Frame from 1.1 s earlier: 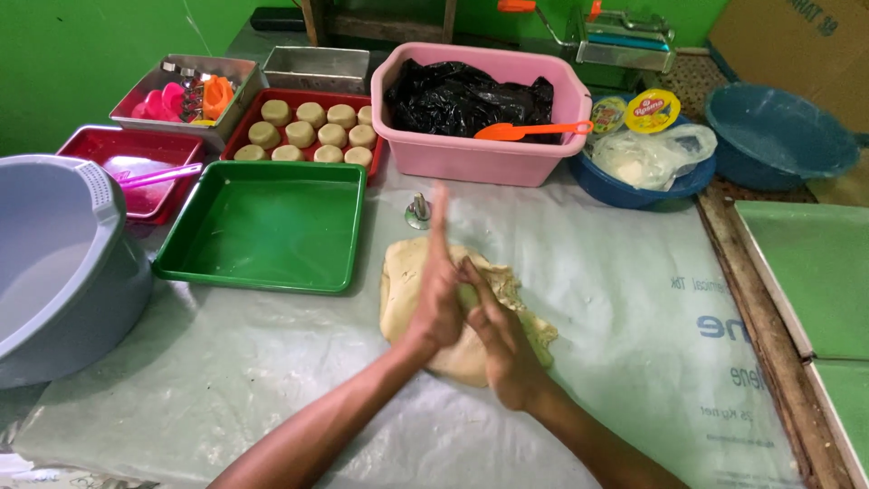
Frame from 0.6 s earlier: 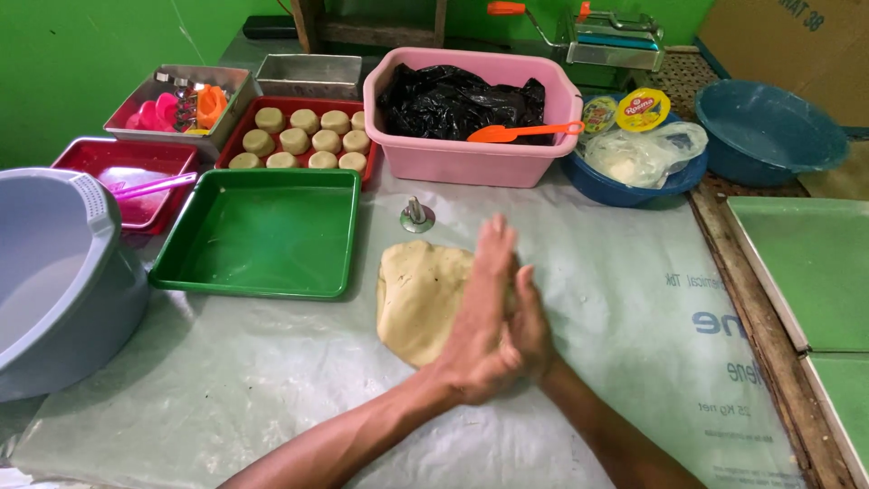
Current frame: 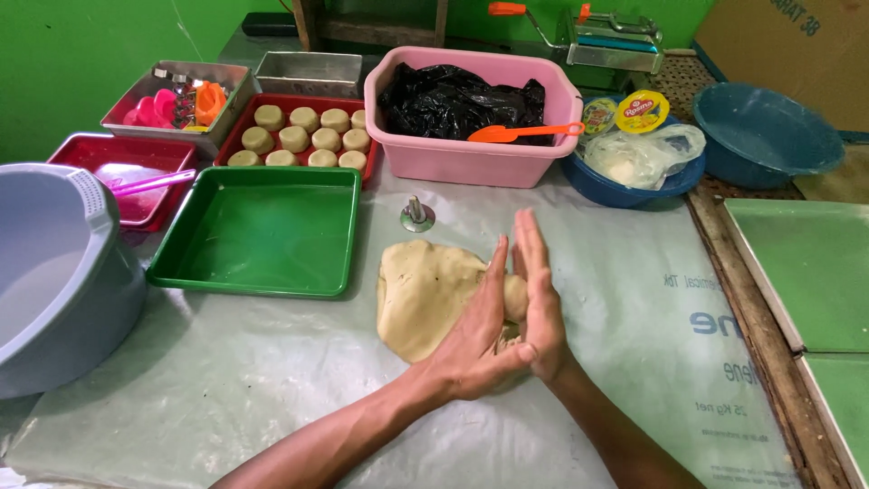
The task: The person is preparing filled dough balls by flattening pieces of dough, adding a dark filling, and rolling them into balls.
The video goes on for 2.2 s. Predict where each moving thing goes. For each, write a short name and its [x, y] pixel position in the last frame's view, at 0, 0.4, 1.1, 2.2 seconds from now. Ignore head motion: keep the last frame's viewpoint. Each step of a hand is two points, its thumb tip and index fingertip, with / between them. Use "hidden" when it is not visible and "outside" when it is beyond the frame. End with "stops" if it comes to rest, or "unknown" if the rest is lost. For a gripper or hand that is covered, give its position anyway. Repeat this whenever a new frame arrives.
small dough ball: [515, 297] [441, 284] [472, 267] [487, 282]
left hand: [535, 353]/[494, 239] [416, 231]/[404, 180] [491, 264]/[467, 216] [498, 287]/[477, 221]
right hand: [534, 275]/[520, 211] [471, 327]/[451, 262] [472, 307]/[478, 235] [468, 301]/[474, 247]

